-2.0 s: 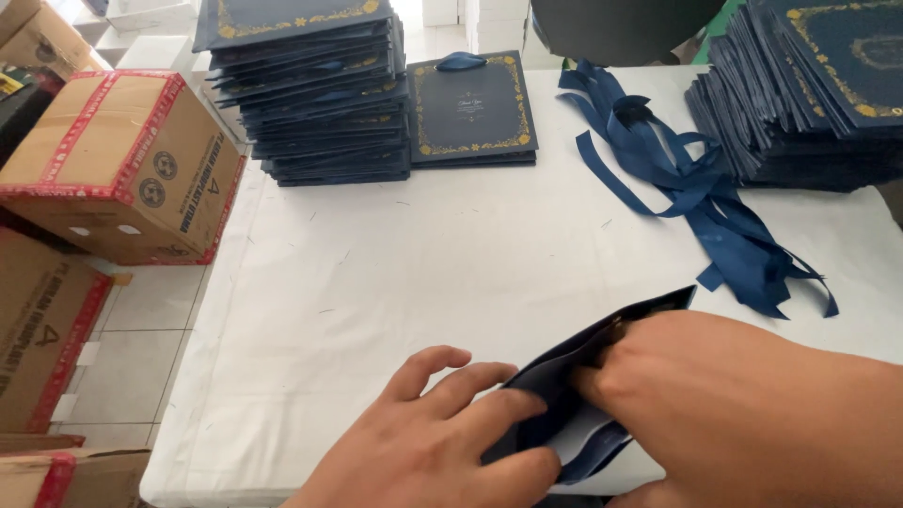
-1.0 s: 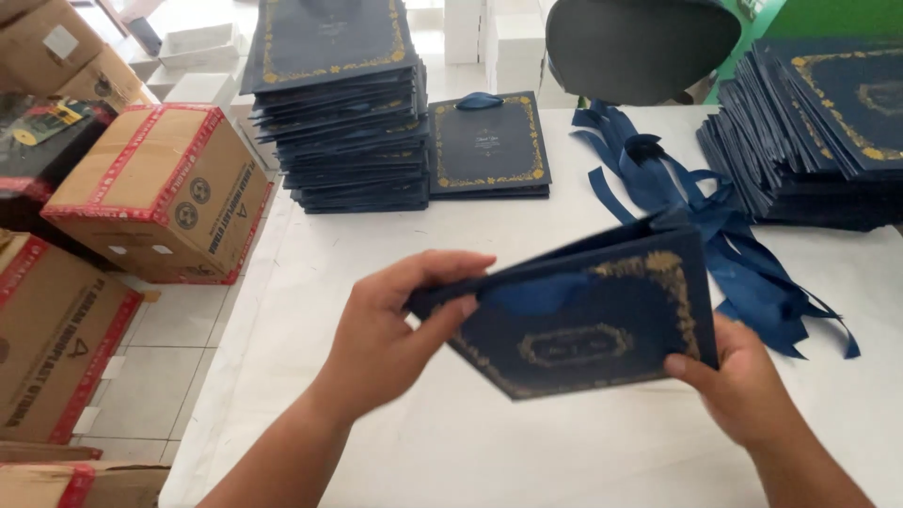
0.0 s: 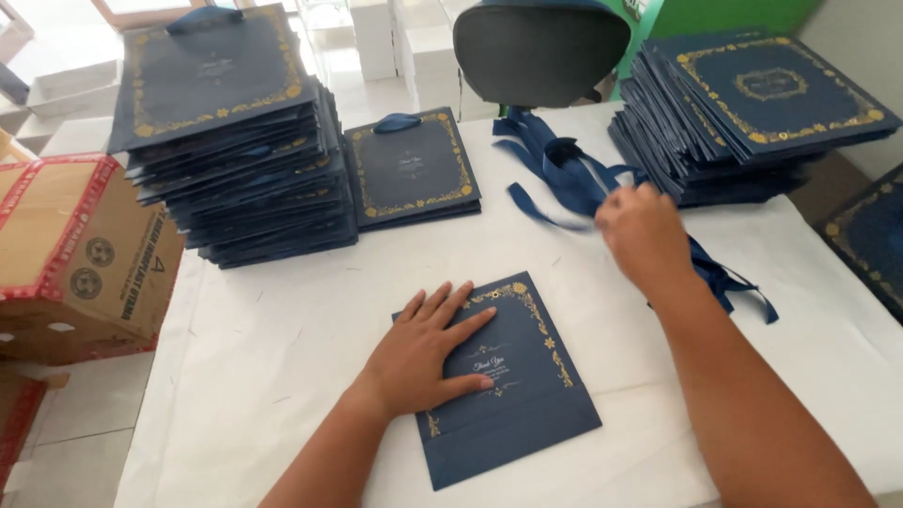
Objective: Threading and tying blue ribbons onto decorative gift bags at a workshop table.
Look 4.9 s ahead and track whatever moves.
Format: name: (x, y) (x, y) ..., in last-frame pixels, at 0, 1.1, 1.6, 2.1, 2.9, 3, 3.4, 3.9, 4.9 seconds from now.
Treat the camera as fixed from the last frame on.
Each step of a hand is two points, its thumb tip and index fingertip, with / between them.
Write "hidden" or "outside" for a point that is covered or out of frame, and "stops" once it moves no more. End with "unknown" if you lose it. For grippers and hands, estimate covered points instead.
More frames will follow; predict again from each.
blue satin ribbon: (593, 226) (574, 312) (549, 313) (549, 315) (542, 317) (541, 318) (549, 317) (550, 317) (558, 316)
left hand: (497, 387)/(494, 311) (479, 331)/(456, 351) (464, 317)/(455, 341) (454, 314)/(459, 323) (462, 323)/(460, 319) (462, 323)/(460, 320) (463, 324)/(458, 322) (458, 326)/(457, 324) (462, 321)/(457, 305)
right hand: (609, 228)/(608, 223) (508, 302)/(509, 259) (464, 338)/(460, 315) (467, 339)/(472, 320) (475, 320)/(472, 319) (470, 326)/(468, 312) (473, 327)/(470, 322) (476, 324)/(472, 323) (478, 321)/(475, 324)

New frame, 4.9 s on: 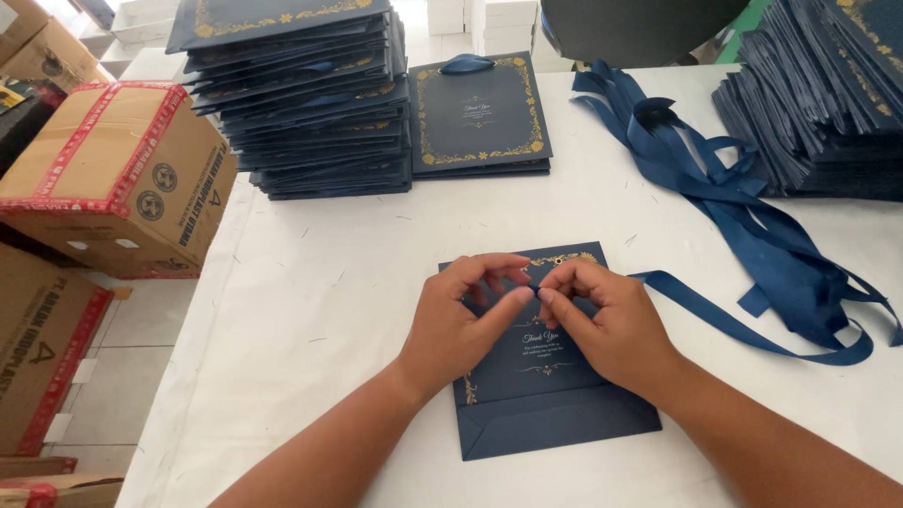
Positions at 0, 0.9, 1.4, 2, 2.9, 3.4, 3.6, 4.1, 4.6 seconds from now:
left hand: (531, 291)/(527, 272) (527, 292)/(531, 283) (523, 293)/(530, 281) (524, 294)/(529, 284) (527, 302)/(530, 289) (522, 302)/(524, 294) (522, 304)/(524, 296) (532, 308)/(532, 294) (517, 301)/(523, 290)

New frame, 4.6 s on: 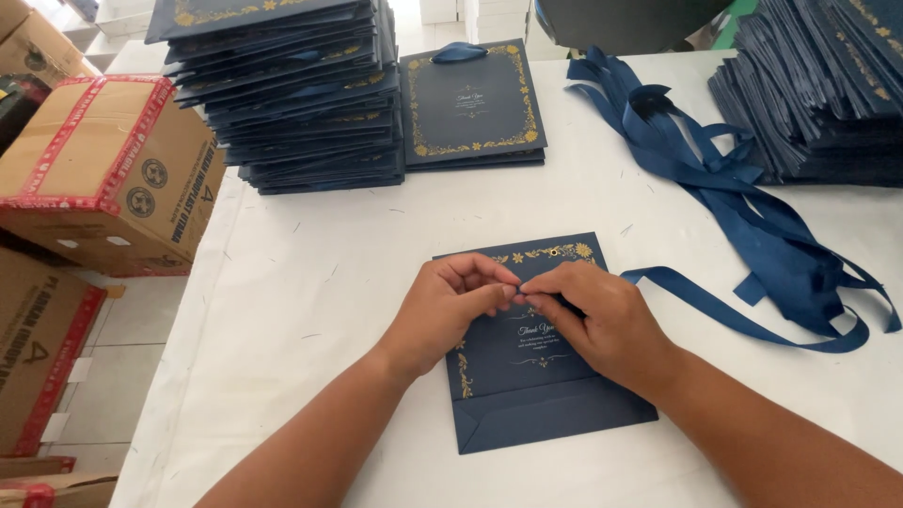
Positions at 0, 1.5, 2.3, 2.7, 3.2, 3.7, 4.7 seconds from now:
navy gift bag with gold floral border: (539, 344) (539, 344) (539, 344) (549, 371) (543, 402) (548, 397) (553, 400)
left hand: (512, 293)/(518, 282) (526, 292)/(526, 279) (539, 300)/(527, 248) (520, 332)/(503, 251) (497, 305)/(512, 309) (533, 314)/(523, 303) (521, 311)/(517, 304)
right hand: (532, 293)/(525, 284) (545, 290)/(541, 288) (541, 287)/(541, 284) (548, 285)/(558, 291) (533, 303)/(545, 307) (534, 308)/(546, 309) (540, 314)/(544, 309)

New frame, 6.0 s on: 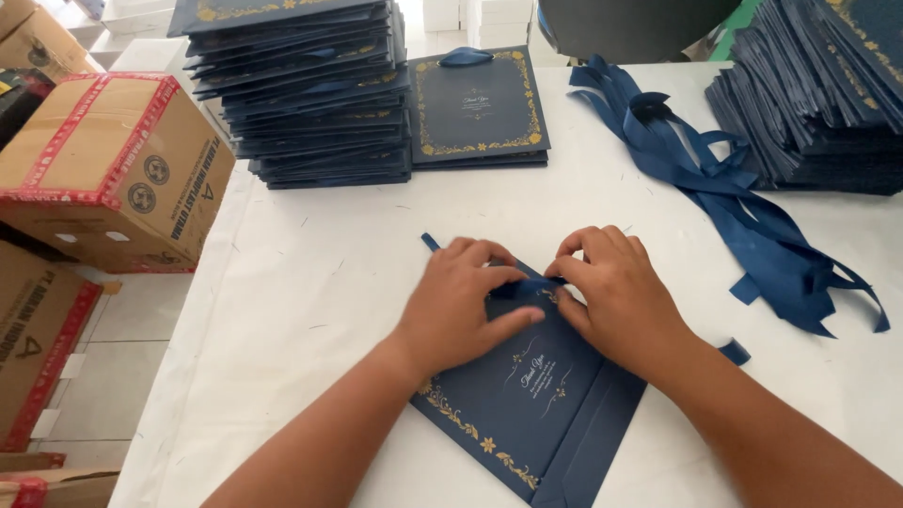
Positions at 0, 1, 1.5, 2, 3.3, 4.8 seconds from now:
navy gift bag with gold floral border: (533, 378) (601, 421) stops
blue satin ribbon: (529, 288) (475, 284) (534, 296) (542, 306) (539, 299) (541, 319)
left hand: (538, 313)/(525, 282) (358, 182)/(401, 179) (521, 266)/(531, 235) (563, 298)/(553, 290) (535, 279)/(536, 272) (533, 284)/(539, 274)
right hand: (562, 290)/(553, 270) (552, 318)/(585, 265) (549, 294)/(542, 303) (554, 300)/(534, 246) (549, 280)/(543, 277) (547, 286)/(538, 287)

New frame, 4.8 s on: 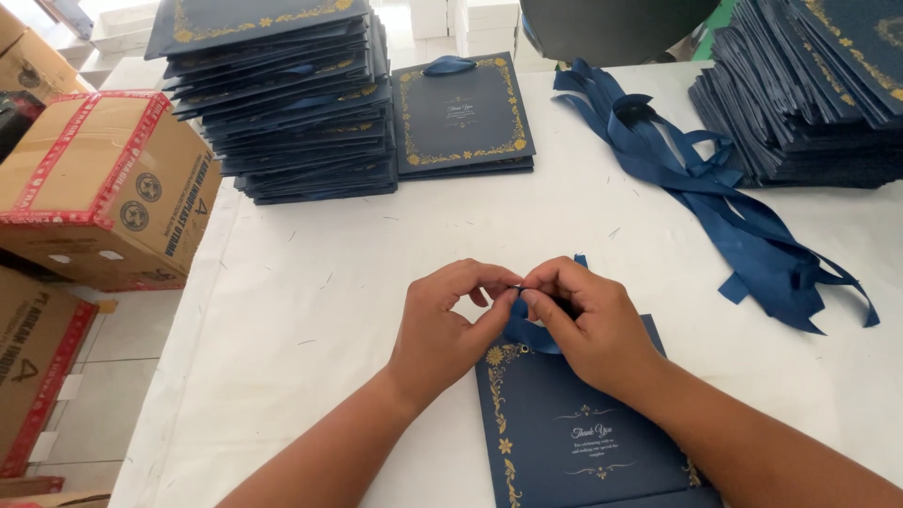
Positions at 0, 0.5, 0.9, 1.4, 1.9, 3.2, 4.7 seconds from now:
navy gift bag with gold floral border: (587, 429) (587, 429) (587, 429) (587, 429) (587, 429) (587, 429) (569, 376)
blue satin ribbon: (525, 327) (524, 324) (522, 325) (528, 316) (523, 315) (528, 315) (574, 261)
left hand: (515, 293)/(520, 283) (513, 294)/(522, 287) (500, 298)/(515, 292) (519, 302)/(520, 290) (515, 297)/(517, 283) (521, 300)/(522, 300) (505, 301)/(500, 293)
right hand: (531, 294)/(522, 295) (527, 297)/(524, 296) (519, 300)/(517, 311) (527, 294)/(527, 294) (523, 295)/(520, 296) (529, 300)/(523, 295) (530, 307)/(538, 311)

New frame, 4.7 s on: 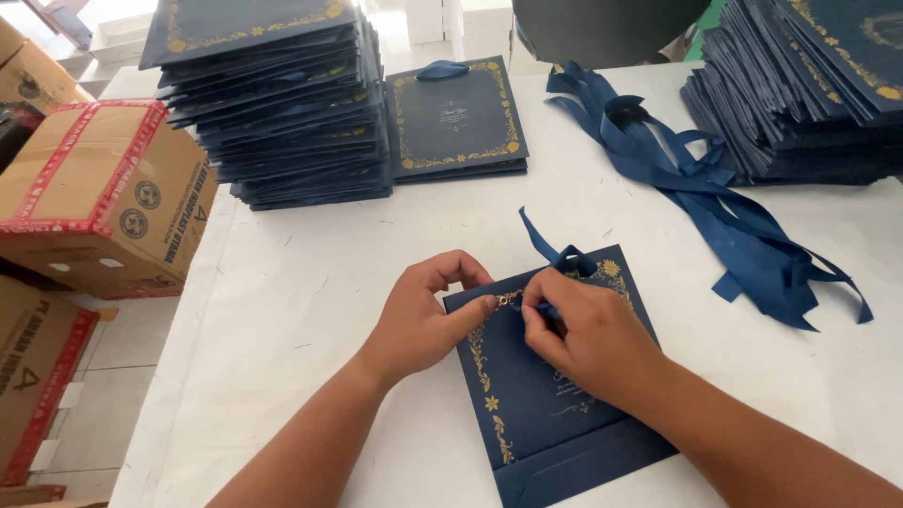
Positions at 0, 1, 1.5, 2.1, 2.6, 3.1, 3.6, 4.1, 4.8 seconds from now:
navy gift bag with gold floral border: (560, 375) (575, 385) (572, 381) (573, 379) (584, 383) (572, 406) (566, 422) (566, 422) (531, 431)
blue satin ribbon: (564, 261) (563, 277) (552, 282) (533, 286) (545, 281) (546, 273) (509, 308) (510, 314) (504, 333)
left hand: (497, 302)/(493, 294) (515, 315)/(506, 305) (482, 310)/(498, 318) (486, 328)/(488, 331) (481, 331)/(486, 325) (435, 268)/(431, 259) (408, 246)/(405, 216) (457, 323)/(423, 342) (443, 293)/(432, 300)
right hand: (523, 308)/(530, 311) (519, 315)/(531, 319) (514, 333)/(532, 347) (507, 342)/(519, 351) (500, 354)/(491, 318) (491, 403)/(485, 327) (556, 278)/(552, 249) (522, 311)/(541, 295) (533, 265)/(539, 268)

